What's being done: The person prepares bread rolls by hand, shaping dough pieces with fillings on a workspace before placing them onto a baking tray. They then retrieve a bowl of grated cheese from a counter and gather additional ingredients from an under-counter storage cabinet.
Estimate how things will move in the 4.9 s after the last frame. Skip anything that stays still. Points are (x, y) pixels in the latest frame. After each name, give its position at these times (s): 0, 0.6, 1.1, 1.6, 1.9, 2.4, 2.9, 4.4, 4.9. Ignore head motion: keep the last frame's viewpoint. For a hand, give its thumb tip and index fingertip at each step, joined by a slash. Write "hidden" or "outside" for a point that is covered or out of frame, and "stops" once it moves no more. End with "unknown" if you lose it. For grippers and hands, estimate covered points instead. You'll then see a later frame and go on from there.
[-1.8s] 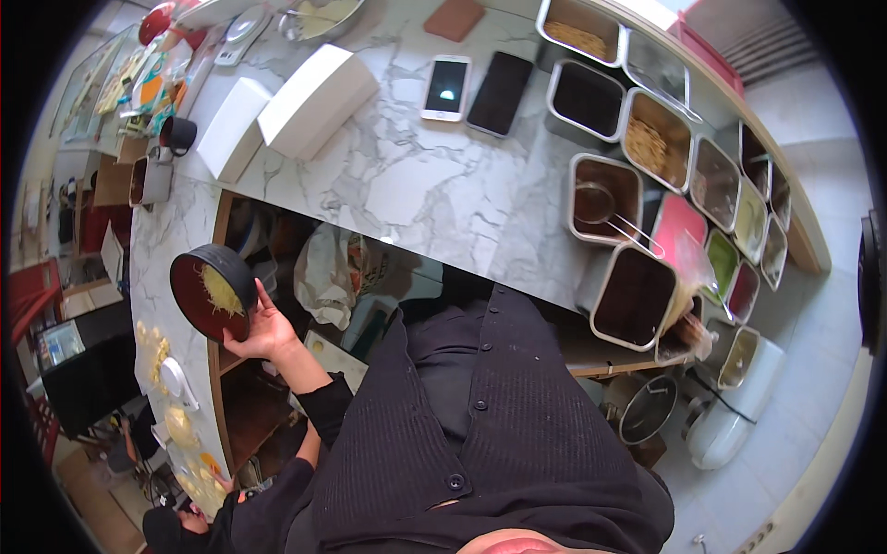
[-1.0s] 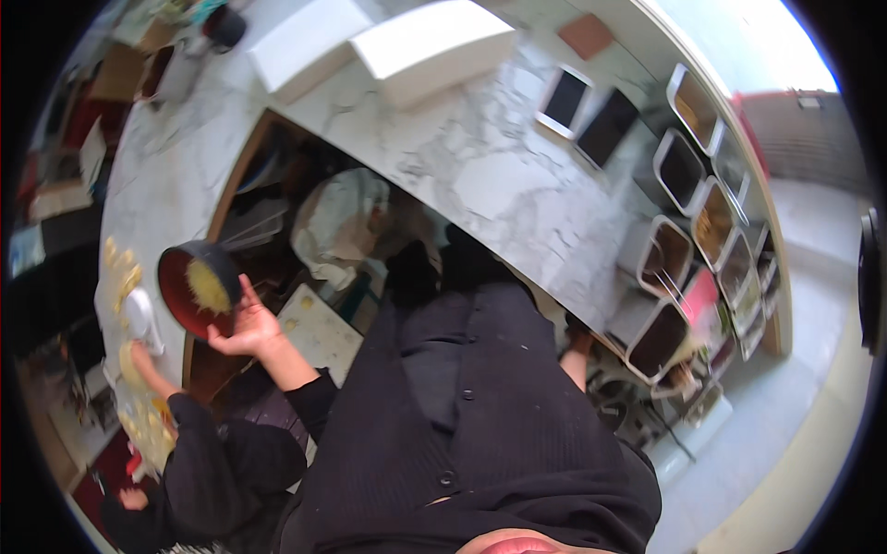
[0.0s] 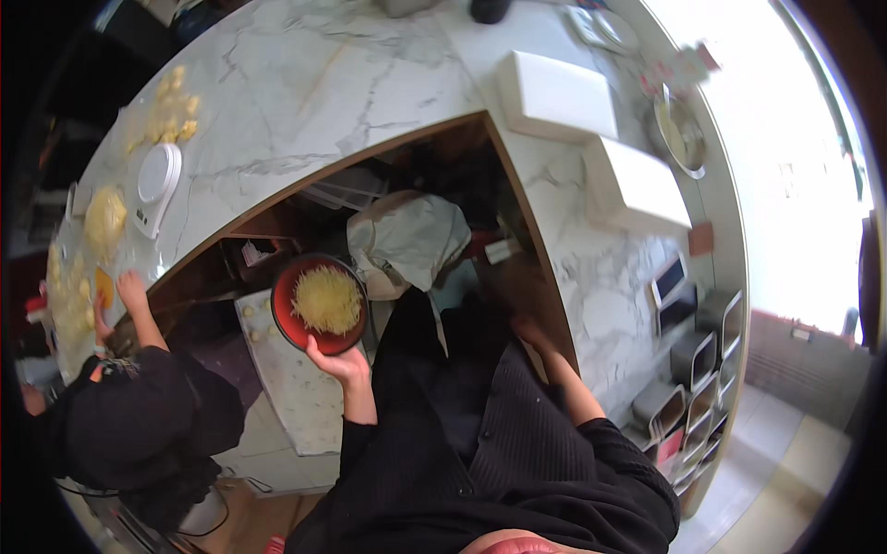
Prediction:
black and red bowl of grated cheese: (320, 305) (358, 328) (344, 332) (335, 292) (342, 289) (337, 283) (332, 292) (342, 294) hidden
red and white powder packet: hidden hidden hidden hidden hidden hidden hidden (429, 234) (426, 263)
left hand: (306, 340)/(306, 317) (348, 346)/(352, 338) (335, 345)/(336, 339) (326, 302)/(326, 294) (330, 303)/(329, 291) (329, 301)/(326, 284) (328, 303)/(328, 283) (328, 312)/(327, 299) unknown
right hand: (506, 320)/(508, 322) (407, 145)/(403, 142) (403, 127)/(389, 127) (381, 139)/(367, 139) (401, 133)/(384, 127) (395, 141)/(385, 139) (425, 148)/(416, 146) (442, 246)/(441, 237) (440, 286)/(437, 276)

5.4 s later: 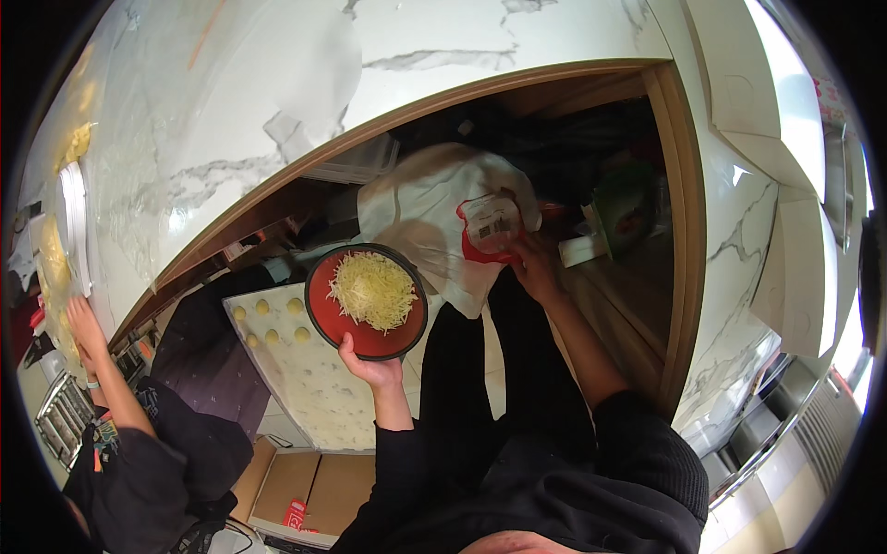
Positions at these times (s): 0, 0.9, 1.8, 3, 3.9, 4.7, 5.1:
black and red bowl of grated cheese: hidden hidden (391, 257) (441, 248) (436, 242) stops
red and white powder packet: (491, 227) (437, 187) (521, 188) (502, 229) (495, 223) (493, 228) (482, 219)
right hand: (517, 257)/(515, 248) (443, 205)/(456, 162) (549, 215)/(537, 188) (519, 241)/(546, 210) (511, 235)/(536, 204) (507, 239)/(526, 211) (502, 221)/(520, 195)

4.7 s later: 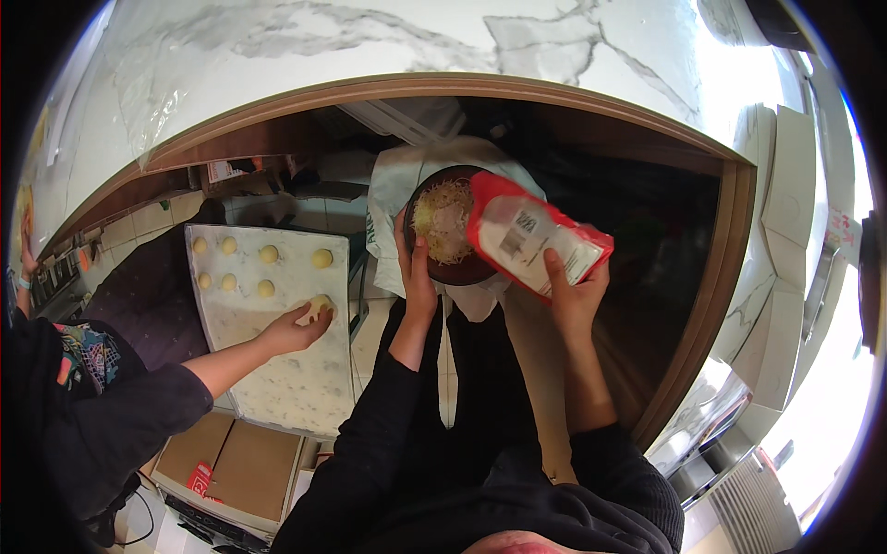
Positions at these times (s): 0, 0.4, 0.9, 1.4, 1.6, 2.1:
black and red bowl of grated cheese: (456, 226) (457, 226) (458, 226) (459, 226) (477, 237) (452, 234)
red and white powder packet: (535, 237) (528, 225) (555, 228) (532, 211) (540, 236) (550, 212)
right hand: (547, 252)/(570, 231) (551, 233)/(571, 215) (589, 232)/(573, 213) (529, 236)/(531, 210) (526, 232)/(514, 214) (558, 207)/(536, 189)

